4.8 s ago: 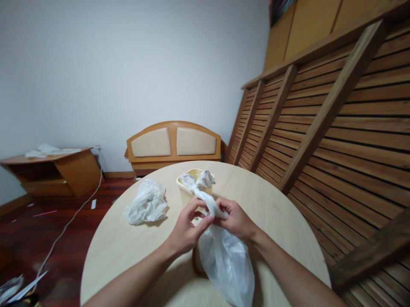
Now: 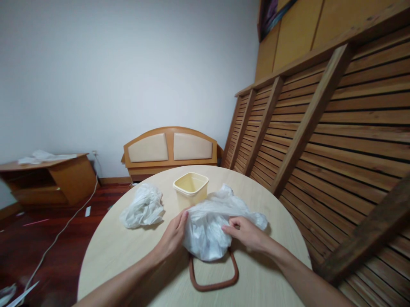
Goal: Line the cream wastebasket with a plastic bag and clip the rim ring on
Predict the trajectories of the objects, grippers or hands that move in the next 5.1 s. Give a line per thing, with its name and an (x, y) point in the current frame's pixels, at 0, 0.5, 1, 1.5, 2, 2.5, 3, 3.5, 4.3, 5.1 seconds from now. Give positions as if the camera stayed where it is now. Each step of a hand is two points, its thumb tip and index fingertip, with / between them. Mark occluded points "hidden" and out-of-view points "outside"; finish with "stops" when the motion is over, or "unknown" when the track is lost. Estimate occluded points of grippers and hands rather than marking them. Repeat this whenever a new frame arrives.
white plastic bag: (217, 223) (221, 225) (224, 200) (201, 156) (196, 169) (195, 173) (194, 173) (194, 174) (197, 178) (200, 166)
left hand: (190, 211)/(197, 209) (200, 210)/(208, 209) (208, 184)/(216, 180) (187, 146)/(192, 146) (187, 170)/(190, 164) (190, 178)/(187, 168) (191, 182)/(185, 166) (187, 175)/(182, 163) (183, 172)/(184, 167) (186, 174)/(190, 170)
right hand: (221, 230)/(235, 235) (219, 237)/(214, 218) (214, 215)/(218, 190) (190, 171)/(199, 149) (197, 176)/(195, 166) (197, 177)/(195, 167) (196, 178)/(192, 167) (192, 177)/(191, 166) (192, 187)/(186, 177) (195, 175)/(192, 169)

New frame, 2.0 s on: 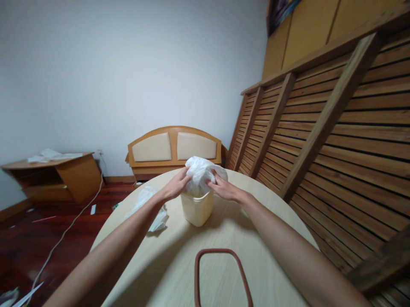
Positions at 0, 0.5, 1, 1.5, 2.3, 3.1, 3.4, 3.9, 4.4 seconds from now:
white plastic bag: (202, 174) (201, 178) (200, 178) (200, 179) (203, 184) (206, 171) (194, 180) (198, 175) (202, 159)
left hand: (193, 175)/(196, 168) (195, 183)/(192, 172) (197, 188)/(190, 169) (192, 180)/(186, 167) (188, 177)/(189, 171) (191, 179)/(195, 175) (177, 170)/(183, 172) (188, 171)/(188, 162) (188, 152)/(185, 157)
right hand: (203, 182)/(201, 170) (203, 183)/(201, 171) (202, 184)/(198, 171) (198, 183)/(196, 170) (197, 193)/(191, 182) (201, 181)/(197, 174) (211, 193)/(208, 190) (198, 171)/(193, 166) (212, 129)/(207, 127)

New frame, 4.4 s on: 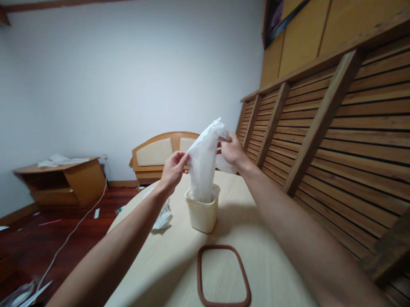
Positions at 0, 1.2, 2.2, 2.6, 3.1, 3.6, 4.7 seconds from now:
white plastic bag: (204, 160) (186, 187) (203, 201) (204, 212) (205, 210) (206, 210) (208, 218)
left hand: (192, 154)/(189, 158) (171, 170)/(171, 178) (191, 183)/(190, 189) (189, 198)/(188, 195) (200, 214)/(193, 192) (191, 190)/(189, 176) (192, 187)/(193, 188)
right hand: (212, 135)/(208, 133) (205, 217)/(201, 211) (219, 180)/(220, 174) (220, 193)/(219, 196) (220, 229)/(219, 229) (228, 188)/(225, 191) (227, 196)/(221, 193)

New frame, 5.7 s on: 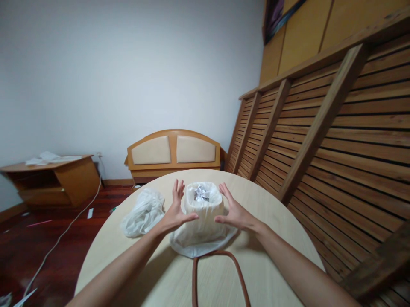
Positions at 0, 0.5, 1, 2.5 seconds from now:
brown rim ring: (220, 282) (220, 282) (220, 287) (200, 190)
left hand: (199, 217)/(178, 180) (199, 223)/(184, 188) (183, 210)/(184, 204) (195, 178)/(195, 182)

